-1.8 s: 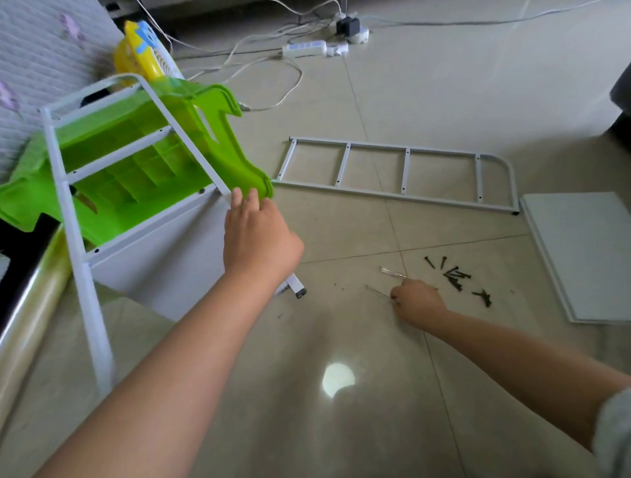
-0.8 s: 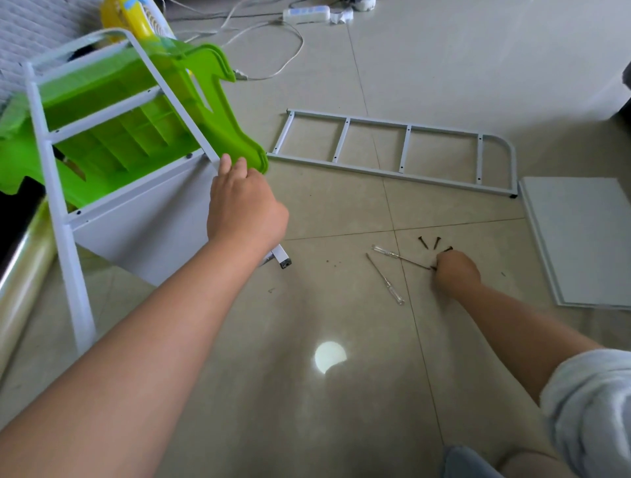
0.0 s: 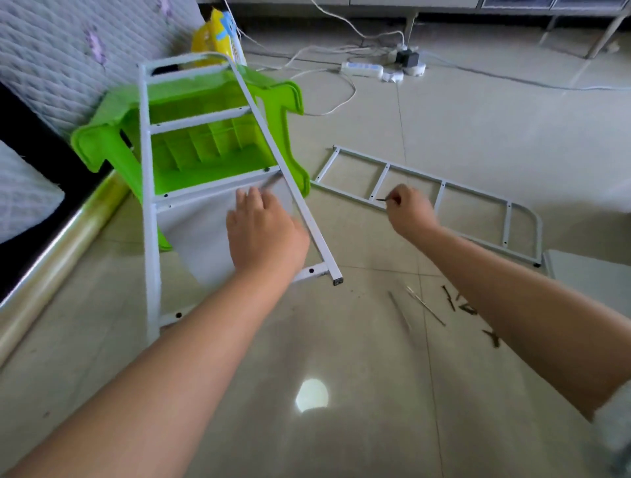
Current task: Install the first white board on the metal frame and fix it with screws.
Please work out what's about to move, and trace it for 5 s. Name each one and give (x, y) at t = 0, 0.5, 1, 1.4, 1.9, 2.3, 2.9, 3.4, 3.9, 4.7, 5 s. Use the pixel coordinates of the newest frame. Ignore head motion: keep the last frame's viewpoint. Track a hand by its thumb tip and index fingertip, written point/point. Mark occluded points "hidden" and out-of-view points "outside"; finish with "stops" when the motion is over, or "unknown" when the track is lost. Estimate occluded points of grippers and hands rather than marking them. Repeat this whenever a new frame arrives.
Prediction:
white metal ladder frame: (212, 172) (212, 174) (220, 191) (219, 197) (223, 207) (219, 206) (214, 206) (210, 203) (212, 201) stops
white board: (212, 232) (256, 229) (248, 249) (246, 251) (251, 256) (248, 253) (242, 262) (240, 261) (243, 253) stops
black screw: (383, 200) (256, 174) (266, 191) (267, 199) (274, 204) (263, 203) (168, 230) (169, 229) (174, 227) (165, 222) (167, 224)
left hand: (279, 212)/(261, 186) (228, 227)/(200, 193) (185, 223)/(171, 223) (186, 227)/(161, 237) (184, 233)/(177, 225) (169, 240)/(169, 223) (168, 247)/(171, 228) (168, 238)/(167, 219) (162, 248)/(163, 224) (170, 247)/(157, 201) (171, 248)/(159, 201)
right hand: (394, 198)/(387, 199) (268, 164)/(262, 163) (283, 192)/(271, 195) (277, 192)/(276, 200) (283, 186)/(275, 189) (276, 187)/(267, 187) (187, 224)/(185, 231) (176, 215)/(180, 224) (170, 208)/(176, 211) (169, 216)/(166, 215) (164, 213)/(171, 215)

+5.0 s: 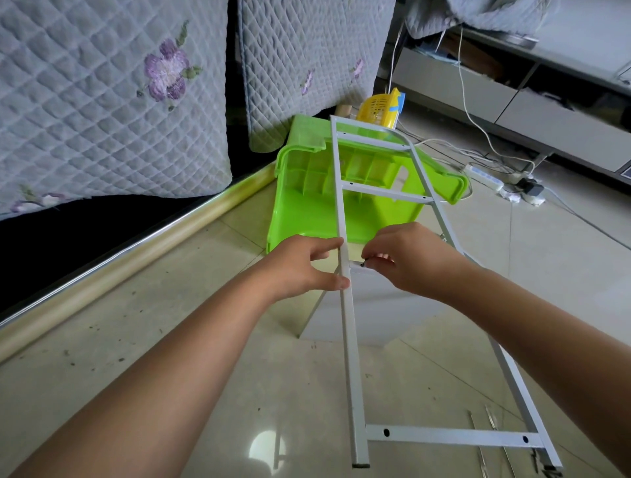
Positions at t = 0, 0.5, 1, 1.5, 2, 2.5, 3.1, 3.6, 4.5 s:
clear-handled screwdriver: (478, 447) (478, 447) (478, 447) (478, 447) (478, 447) (483, 444) (546, 267) (456, 238) (440, 221)
left hand: (349, 284)/(345, 235) (348, 285)/(344, 235) (347, 287)/(344, 235) (344, 283)/(342, 232) (453, 293)/(443, 263) (451, 290)/(441, 250) (396, 261)/(411, 249) (342, 291)/(362, 280) (348, 267)/(347, 220)
right hand: (361, 252)/(357, 253) (354, 247)/(360, 255) (359, 253)/(359, 252) (436, 259)/(416, 248) (497, 288)/(472, 260) outside/(484, 477) (518, 286)/(515, 293) (455, 261)/(452, 262) (441, 219)/(439, 215)

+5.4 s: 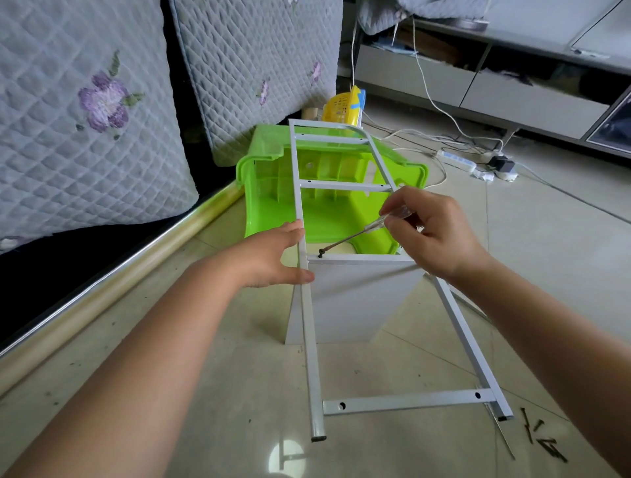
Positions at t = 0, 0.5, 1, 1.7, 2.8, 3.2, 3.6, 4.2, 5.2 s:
clear-handled screwdriver: (365, 231) (347, 219) (337, 215) (336, 211) (333, 215) (333, 216) stops
right hand: (389, 216)/(378, 217) (363, 201)/(346, 202) (331, 188)/(351, 193) (331, 178)/(338, 180) (332, 188)/(339, 190) (323, 182)/(352, 187) (341, 188)/(335, 186) (338, 194)/(334, 193) (325, 191)/(349, 198)

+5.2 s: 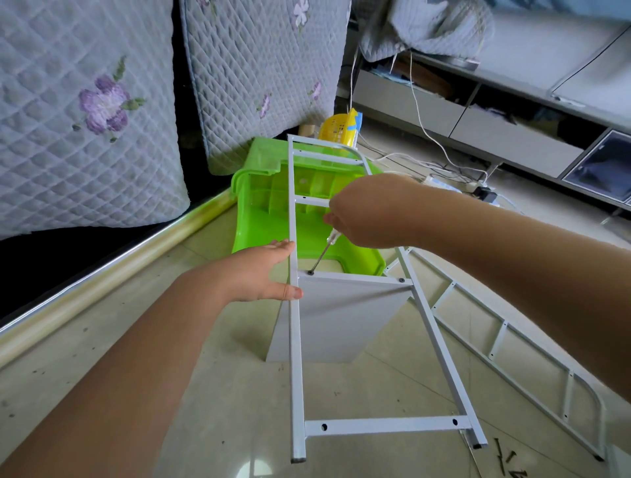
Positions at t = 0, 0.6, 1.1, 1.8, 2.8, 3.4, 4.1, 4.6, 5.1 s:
white board: (333, 318) (333, 318) (333, 318) (333, 318) (333, 318) (333, 318) (333, 318) (317, 322) (312, 308)
clear-handled screwdriver: (328, 245) (332, 240) (319, 254) (326, 238) (320, 243) (333, 245) (496, 315) (470, 439) (476, 432)
left hand: (302, 291)/(297, 234) (301, 294)/(298, 236) (304, 295)/(301, 236) (303, 292)/(302, 235) (303, 292)/(301, 235) (301, 288)/(298, 234) (366, 283)/(369, 248) (422, 294)/(395, 270) (409, 304)/(406, 271)
right hand: (321, 214)/(344, 222) (335, 219)/(351, 231) (321, 235)/(337, 234) (326, 225)/(336, 219) (336, 231)/(338, 230) (344, 233)/(356, 248) (463, 309)/(462, 326) (452, 442)/(447, 442) (452, 444)/(449, 434)

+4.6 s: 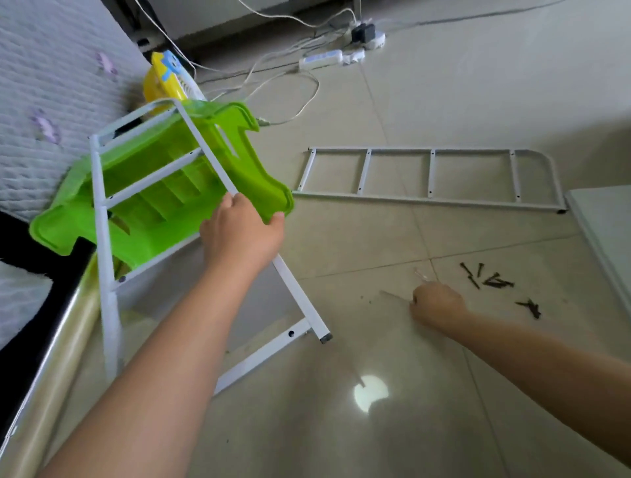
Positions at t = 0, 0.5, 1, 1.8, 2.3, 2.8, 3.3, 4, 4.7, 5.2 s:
white metal ladder frame: (179, 232) (177, 234) (188, 255) (123, 289) (151, 280) (195, 285) (191, 286) (190, 287) (226, 267) (226, 278)
white board: (222, 301) (206, 293) (215, 305) (185, 341) (245, 282) (266, 266) (262, 279) (265, 280) (263, 251) (229, 296)
clear-handled screwdriver: (402, 300) (410, 290) (416, 304) stops
black screw: (122, 280) (122, 280) (128, 311) (29, 361) hidden hidden hidden hidden hidden hidden
left hand: (272, 210)/(240, 206) (263, 230)/(249, 198) (265, 241)/(273, 224) (174, 311)/(199, 296) (129, 311)/(141, 280) (182, 313)/(173, 293) (163, 324)/(152, 309) (169, 320)/(165, 326) (206, 332)/(207, 325) (196, 340)/(181, 325)
right hand: (418, 299)/(419, 300) (421, 299)/(419, 291) (385, 282)/(385, 287) (286, 353)/(277, 305) (308, 261)/(314, 256) (332, 243)/(343, 237) (338, 263)/(350, 256) (354, 252)/(345, 256) (284, 220)/(272, 189) (271, 255)/(264, 242)

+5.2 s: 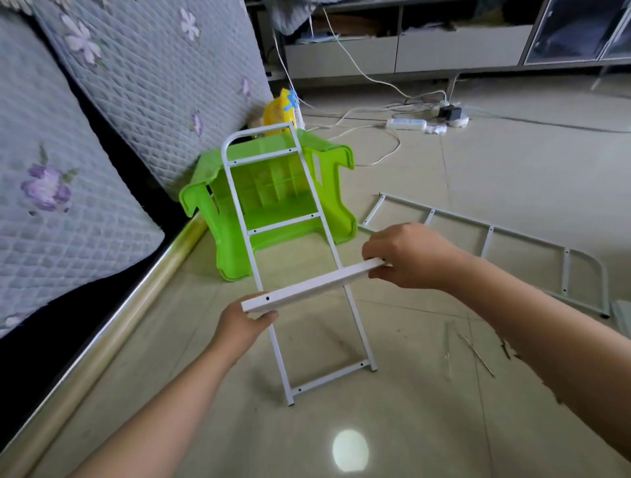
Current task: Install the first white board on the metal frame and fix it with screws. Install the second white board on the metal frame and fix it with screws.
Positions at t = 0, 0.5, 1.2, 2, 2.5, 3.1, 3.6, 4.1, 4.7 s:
white metal ladder frame: (301, 274) (319, 325) (316, 352) (314, 348) (319, 330) stops
white board: (314, 286) (326, 310) (319, 332) (310, 317) (317, 312) stops
white metal ladder frame: (485, 248) (485, 248) (485, 248) (485, 248) (485, 248) (485, 248) (487, 246) (492, 256) (510, 177)
left hand: (274, 311)/(269, 296) (280, 340)/(283, 321) (275, 363)/(278, 340) (272, 353)/(274, 337) (282, 275)/(272, 246) (426, 297)/(425, 290) (411, 342)/(410, 326) (417, 303)/(417, 287) (395, 216)/(389, 190)
right hand: (365, 263)/(359, 253) (385, 284)/(397, 281) (370, 303)/(378, 293) (366, 309)/(354, 297) (401, 295)/(391, 283) (518, 284)/(514, 278) (510, 290)/(508, 279) (487, 279)/(499, 290) (509, 204)/(526, 217)

